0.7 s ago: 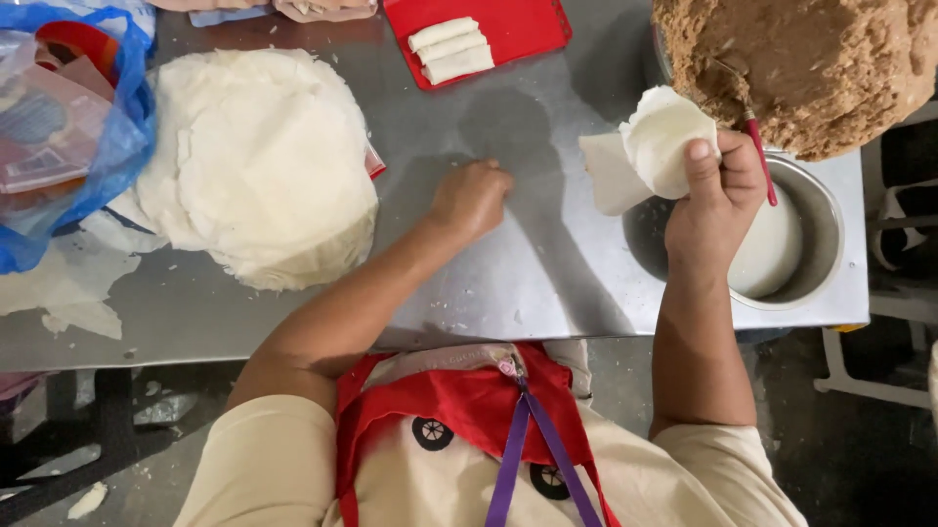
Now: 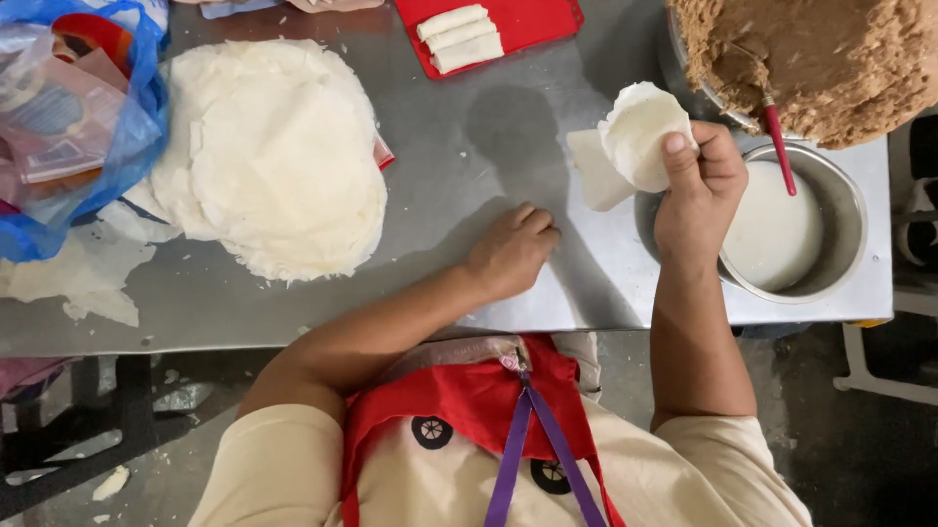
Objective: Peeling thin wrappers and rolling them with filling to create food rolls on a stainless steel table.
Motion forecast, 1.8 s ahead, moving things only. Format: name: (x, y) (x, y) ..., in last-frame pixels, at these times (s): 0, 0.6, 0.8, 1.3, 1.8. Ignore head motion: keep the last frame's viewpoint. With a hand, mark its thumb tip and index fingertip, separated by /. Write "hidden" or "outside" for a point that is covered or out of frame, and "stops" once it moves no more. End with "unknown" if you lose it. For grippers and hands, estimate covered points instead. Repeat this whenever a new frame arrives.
thin white spring roll wrapper: (638, 142) (628, 146) (581, 148) (611, 153) (500, 270)
left hand: (542, 257)/(551, 253) (429, 346)/(432, 346) (533, 235)/(531, 190) (436, 309)/(421, 252) (458, 134)/(451, 78)
right hand: (681, 134)/(679, 135) (672, 134)/(669, 135) (624, 137)/(624, 137) (647, 143)/(646, 144) (529, 250)/(522, 250)

